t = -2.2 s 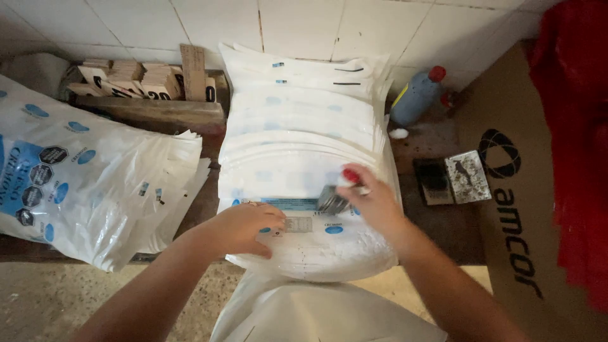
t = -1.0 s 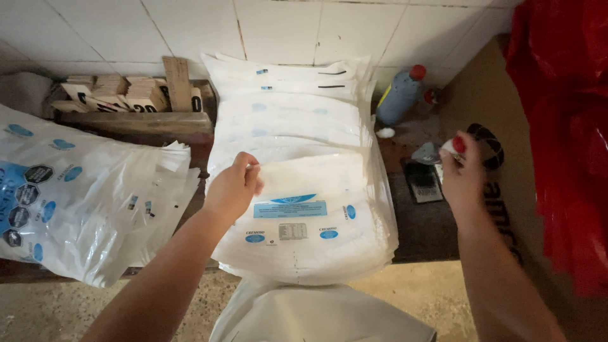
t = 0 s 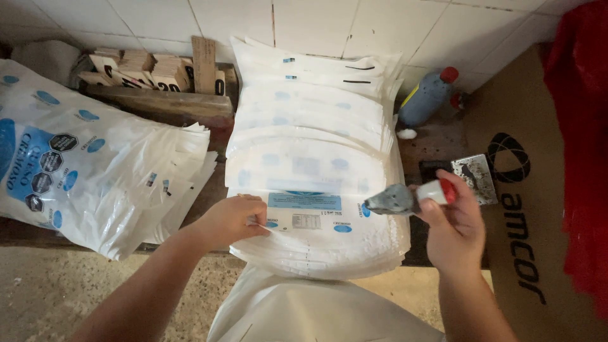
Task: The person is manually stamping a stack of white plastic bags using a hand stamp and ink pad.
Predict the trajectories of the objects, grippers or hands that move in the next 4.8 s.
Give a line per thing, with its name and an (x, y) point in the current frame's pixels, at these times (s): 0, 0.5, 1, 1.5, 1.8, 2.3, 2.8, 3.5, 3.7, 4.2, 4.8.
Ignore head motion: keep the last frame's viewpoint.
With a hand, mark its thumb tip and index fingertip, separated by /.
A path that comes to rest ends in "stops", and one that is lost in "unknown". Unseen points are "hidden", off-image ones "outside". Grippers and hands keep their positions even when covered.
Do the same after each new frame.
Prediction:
hand stamp with red knob: (410, 198) (344, 212) (388, 177) (459, 160) (456, 159) (375, 195) (364, 192) (350, 215) (335, 214) (441, 172) (451, 162)
white plastic bag with blue print: (309, 220) (313, 169) (309, 169) hidden hidden hidden hidden hidden hidden hidden hidden
white plastic bag with blue print: hidden (308, 226) (308, 226) (311, 212) (317, 168) (309, 170) hidden hidden hidden hidden hidden
white plastic bag with blue print: hidden hidden hidden hidden (309, 224) (309, 224) (306, 224) (310, 169) (308, 170) hidden hidden
white plastic bag with blue print: hidden hidden hidden hidden hidden hidden hidden (305, 229) (305, 229) (306, 226) (318, 207)
left hand: (266, 232)/(258, 225) (271, 148)/(262, 126) (269, 239)/(273, 233) (275, 210)/(265, 207) (263, 163)/(258, 142) (288, 254)/(296, 226) (263, 236)/(269, 234) (268, 160)/(267, 144) (278, 243)/(297, 219) (263, 234)/(270, 232) (276, 225)/(254, 223)
right hand: (423, 200)/(440, 174) (344, 219)/(350, 194) (398, 176)/(410, 154) (464, 163)/(479, 144) (460, 160)/(475, 142) (384, 202)/(393, 172) (372, 197)/(383, 171) (349, 222)/(358, 196) (334, 219)/(339, 197) (452, 178)/(472, 153) (456, 163)/(467, 144)

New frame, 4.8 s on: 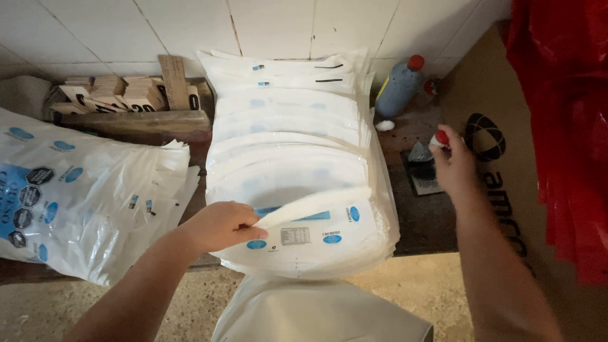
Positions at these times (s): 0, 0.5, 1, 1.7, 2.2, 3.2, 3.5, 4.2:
hand stamp with red knob: (428, 148) (393, 170) (315, 211) (365, 217) (327, 208) (429, 148) (430, 145) (340, 171)
white plastic bag with blue print: (298, 209) (291, 178) (285, 181) hidden hidden hidden hidden hidden
white plastic bag with blue print: hidden (293, 234) (293, 234) (289, 182) (289, 180) hidden hidden hidden
white plastic bag with blue print: hidden hidden hidden (293, 236) (293, 236) (301, 162) (287, 165) (287, 165)
left hand: (260, 232)/(238, 233) (274, 210)/(281, 191) (276, 268)/(288, 244) (248, 176)/(241, 183) (258, 274)/(279, 246) (266, 174)/(245, 141) (282, 226)/(285, 219) (267, 242)/(272, 223)
right hand: (433, 148)/(441, 129) (407, 167)/(415, 143) (316, 220)/(318, 196) (377, 225)/(383, 193) (328, 212)/(332, 188) (433, 150)/(440, 131) (436, 148)/(447, 127) (347, 175)/(355, 148)

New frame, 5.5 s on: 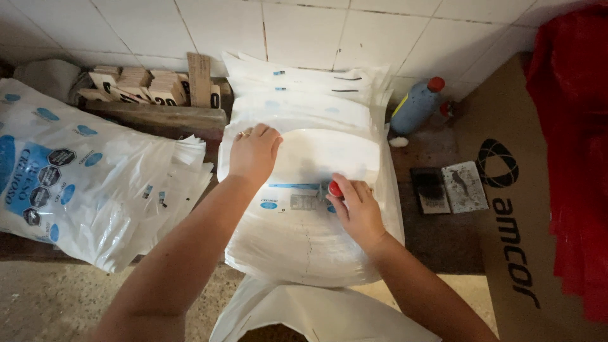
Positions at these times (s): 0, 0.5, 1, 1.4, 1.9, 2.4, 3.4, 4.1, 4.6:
hand stamp with red knob: (330, 192) (420, 153) (441, 169) (452, 159) (330, 179) (383, 161) (333, 172) (442, 165) (439, 166)
white plastic bag with blue print: (302, 201) (302, 201) (307, 201) (310, 196) (314, 160) (302, 163) hidden hidden hidden
left hand: (280, 141)/(275, 139) (300, 232)/(303, 192) (294, 209)/(292, 207) (296, 207)/(288, 203) (299, 170)/(298, 163) (289, 204)/(287, 201) (300, 196)/(307, 183) (292, 211)/(298, 206) (296, 202)/(285, 195)
right hand: (329, 195)/(334, 175) (430, 155)/(441, 133) (443, 172)/(453, 153) (460, 160)/(477, 142) (327, 185)/(333, 164) (400, 159)/(410, 137) (333, 171)/(338, 150) (447, 167)/(458, 148) (443, 173)/(452, 153)

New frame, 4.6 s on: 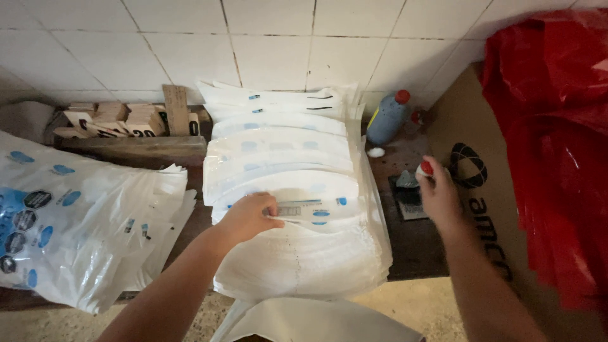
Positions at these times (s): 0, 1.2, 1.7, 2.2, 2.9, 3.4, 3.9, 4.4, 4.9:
hand stamp with red knob: (415, 176) (404, 171) (382, 194) (316, 190) (403, 214) (425, 213) (409, 181) (420, 173) (354, 218)
white plastic bag with blue print: (295, 211) (290, 188) hidden hidden hidden hidden hidden hidden hidden
white plastic bag with blue print: hidden (289, 217) (294, 204) (285, 183) hidden hidden hidden hidden hidden
white plastic bag with blue print: hidden hidden hidden hidden (292, 217) (299, 189) (288, 185) hidden hidden
white plastic bag with blue print: hidden hidden hidden hidden hidden (290, 219) (290, 219) (290, 219) (296, 192)
left hand: (281, 224)/(270, 218) (280, 191)/(273, 191) (288, 208)/(273, 218) (287, 229)/(290, 214) (284, 232)/(278, 228) (281, 191)/(273, 197) (268, 251)/(276, 229) (279, 233)/(275, 232) (285, 198)/(276, 202)
right hand: (419, 182)/(425, 162) (418, 168)/(429, 151) (397, 192)/(403, 171) (317, 188)/(319, 169) (424, 213)/(431, 197) (441, 220)/(454, 200) (413, 183)/(422, 165) (428, 176)/(442, 159) (363, 215)/(371, 193)

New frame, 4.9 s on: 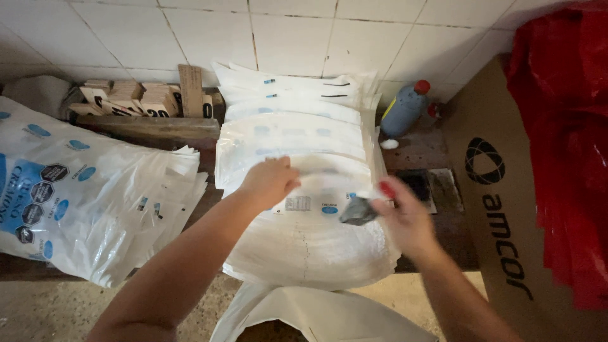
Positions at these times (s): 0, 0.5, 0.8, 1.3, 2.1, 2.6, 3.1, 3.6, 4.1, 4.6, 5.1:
hand stamp with red knob: (367, 205) (326, 180) (365, 174) (344, 213) (398, 221) (412, 237) (371, 227) (429, 217) (436, 216) (328, 213) (318, 207)
open ink pad tin: (428, 191) (428, 191) (428, 191) (428, 191) (428, 191) (428, 191) (428, 191) (428, 191) (428, 191) (428, 191) (437, 181)
white plastic bag with blue print: (309, 176) (299, 161) hidden hidden hidden hidden hidden hidden hidden hidden hidden
white plastic bag with blue print: hidden (300, 201) (300, 201) (300, 201) (294, 200) (296, 206) (298, 212) (312, 210) (317, 205) (321, 165) (300, 164)
left hand: (297, 182)/(288, 185) (299, 185)/(297, 156) (299, 221)/(297, 194) (292, 221)/(292, 192) (271, 221)/(265, 220) (281, 229)/(283, 227) (279, 238)/(280, 234) (304, 218)/(293, 215) (311, 214)/(305, 211) (305, 152)/(304, 149) (311, 191)/(310, 165)
right hand: (376, 203)/(385, 181) (324, 180)/(332, 160) (385, 169)/(390, 160) (358, 211)/(363, 204) (425, 234)/(427, 229) (443, 252)/(439, 248) (396, 230)/(388, 226) (460, 220)/(446, 213) (468, 219)/(457, 210) (345, 213)/(346, 203) (449, 214)/(441, 206)

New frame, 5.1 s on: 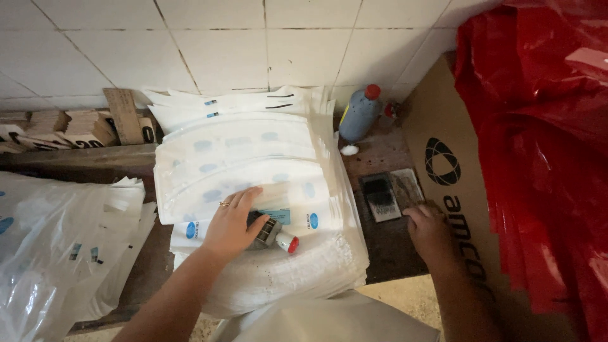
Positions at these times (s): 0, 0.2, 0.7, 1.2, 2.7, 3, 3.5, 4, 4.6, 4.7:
blue-grey ink bottle with red cap: (359, 115) (359, 115) (359, 115) (359, 111) (382, 222) (375, 209) (374, 213) stops
open ink pad tin: (392, 195) (393, 192) (441, 197) stops
left hand: (265, 215)/(261, 188) (265, 214)/(262, 191) (272, 222)/(263, 193) (285, 222)/(275, 187) (389, 267)/(390, 200) (379, 242)/(371, 184) (384, 252)/(376, 189) stops
right hand: (412, 219)/(404, 212) (405, 218)/(399, 214) (387, 178)/(392, 161) (351, 114)/(376, 88) (419, 220)/(407, 193) (407, 208)/(410, 208) (404, 210)/(406, 211) (406, 214)/(406, 208) (409, 219)/(397, 209) (409, 218)/(398, 190)

